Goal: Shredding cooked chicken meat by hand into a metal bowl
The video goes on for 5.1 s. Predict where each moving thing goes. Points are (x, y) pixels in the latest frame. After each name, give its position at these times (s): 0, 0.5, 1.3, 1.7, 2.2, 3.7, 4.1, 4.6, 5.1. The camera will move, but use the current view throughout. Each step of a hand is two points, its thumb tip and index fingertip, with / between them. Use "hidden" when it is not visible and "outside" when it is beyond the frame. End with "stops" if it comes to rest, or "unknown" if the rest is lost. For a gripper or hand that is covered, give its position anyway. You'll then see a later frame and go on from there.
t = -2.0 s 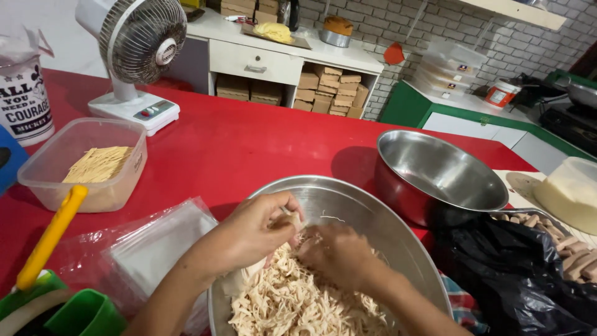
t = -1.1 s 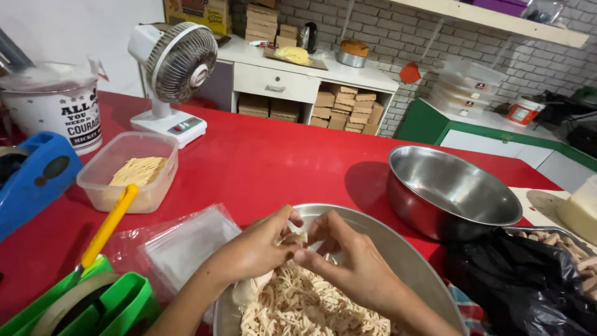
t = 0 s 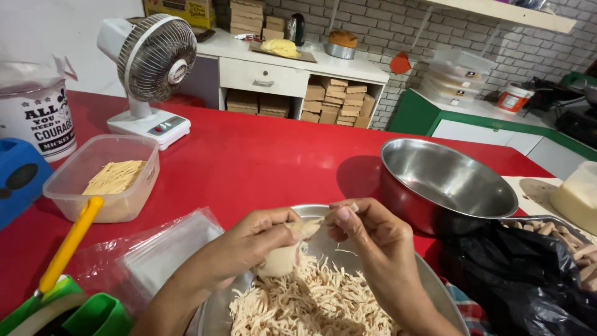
chunk of cooked chicken: (283, 252) (280, 263) (290, 250) (268, 250) (271, 253) (266, 254) (274, 252) stops
left hand: (299, 234)/(300, 240) (310, 241)/(302, 257) (293, 240)/(294, 235) (306, 242)/(304, 214) (302, 247)/(300, 243) (300, 249)/(288, 249) (305, 254)/(311, 246) (302, 247)/(309, 239) (292, 226)/(308, 227)
right hand: (341, 213)/(329, 212) (334, 218)/(318, 223) (321, 240)/(320, 241) (321, 239)/(330, 217) (322, 239)/(335, 229) (347, 216)/(345, 212) (305, 249)/(319, 257) (333, 228)/(336, 228) (317, 245)/(318, 244)

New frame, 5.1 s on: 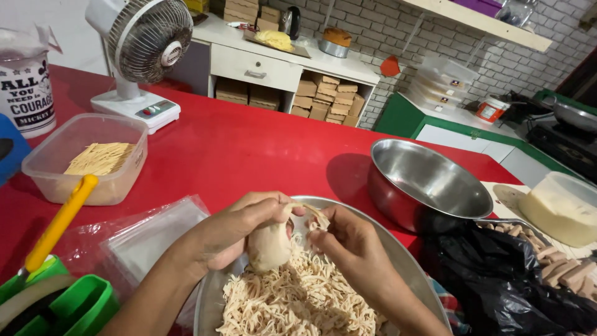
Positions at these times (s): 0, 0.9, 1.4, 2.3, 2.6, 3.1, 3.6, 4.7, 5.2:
chunk of cooked chicken: (271, 241) (293, 245) (267, 237) (266, 249) (262, 245) (266, 245) (265, 250) (269, 243) (273, 253)
pile of shredded chicken: (298, 299) (298, 299) (298, 299) (298, 299) (298, 299) (298, 299) (298, 299) (298, 299) (300, 317)
left hand: (289, 213)/(303, 216) (299, 248)/(315, 232) (278, 219)/(277, 213) (296, 244)/(295, 237) (287, 236)/(295, 229) (304, 239)/(302, 232) (302, 240)/(302, 241) (306, 236)/(300, 232) (312, 244)/(319, 242)
right hand: (311, 233)/(313, 232) (307, 241)/(299, 233) (350, 216)/(357, 212) (310, 241)/(326, 226) (319, 232)/(332, 222) (312, 237)/(332, 219) (313, 241)/(337, 228) (310, 237)/(314, 234) outside/(270, 272)

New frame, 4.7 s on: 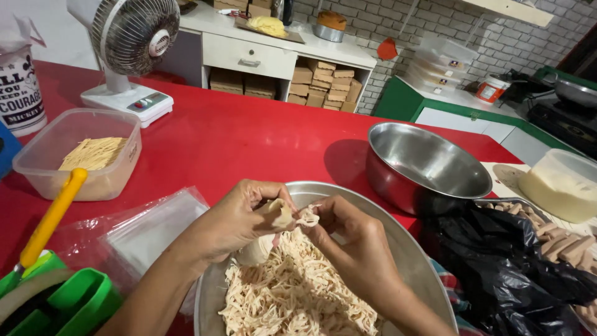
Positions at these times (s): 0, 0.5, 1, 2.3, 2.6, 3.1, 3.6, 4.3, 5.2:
chunk of cooked chicken: (265, 233) (269, 243) (261, 247) (265, 245) (262, 246) (270, 240) (261, 251) (273, 239) (289, 225)
pile of shredded chicken: (298, 287) (298, 307) (301, 297) (298, 299) (301, 291) stops
left hand: (302, 225)/(296, 221) (307, 233)/(315, 230) (307, 229)/(309, 235) (306, 224)/(291, 233) (309, 222)/(300, 234) (295, 233)/(300, 222) (293, 232)/(292, 213) (300, 224)/(305, 220) (283, 239)/(283, 223)
right hand: (305, 226)/(310, 223) (292, 330)/(268, 262) (336, 241)/(340, 230) (285, 293)/(279, 298) (320, 232)/(317, 224) (310, 235)/(308, 218) (298, 243)/(295, 208) (338, 201)/(335, 190) (315, 232)/(319, 238)

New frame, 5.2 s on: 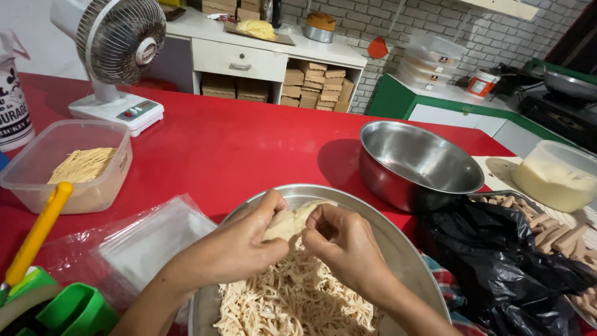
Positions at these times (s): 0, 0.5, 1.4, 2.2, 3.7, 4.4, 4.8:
chunk of cooked chicken: (284, 229) (275, 223) (265, 229) (260, 246) (264, 249) (262, 248) (257, 249)
left hand: (278, 244)/(277, 228) (275, 225)/(285, 206) (290, 219)/(291, 204) (294, 228)/(287, 230) (301, 232)/(296, 234) (303, 230)/(289, 232) (290, 231)/(283, 234)
right hand: (310, 235)/(314, 241) (312, 215)/(314, 217) (312, 216)/(327, 197) (316, 223)/(339, 209) (306, 234)/(328, 209) (303, 232)/(327, 209) (326, 219)/(345, 200)

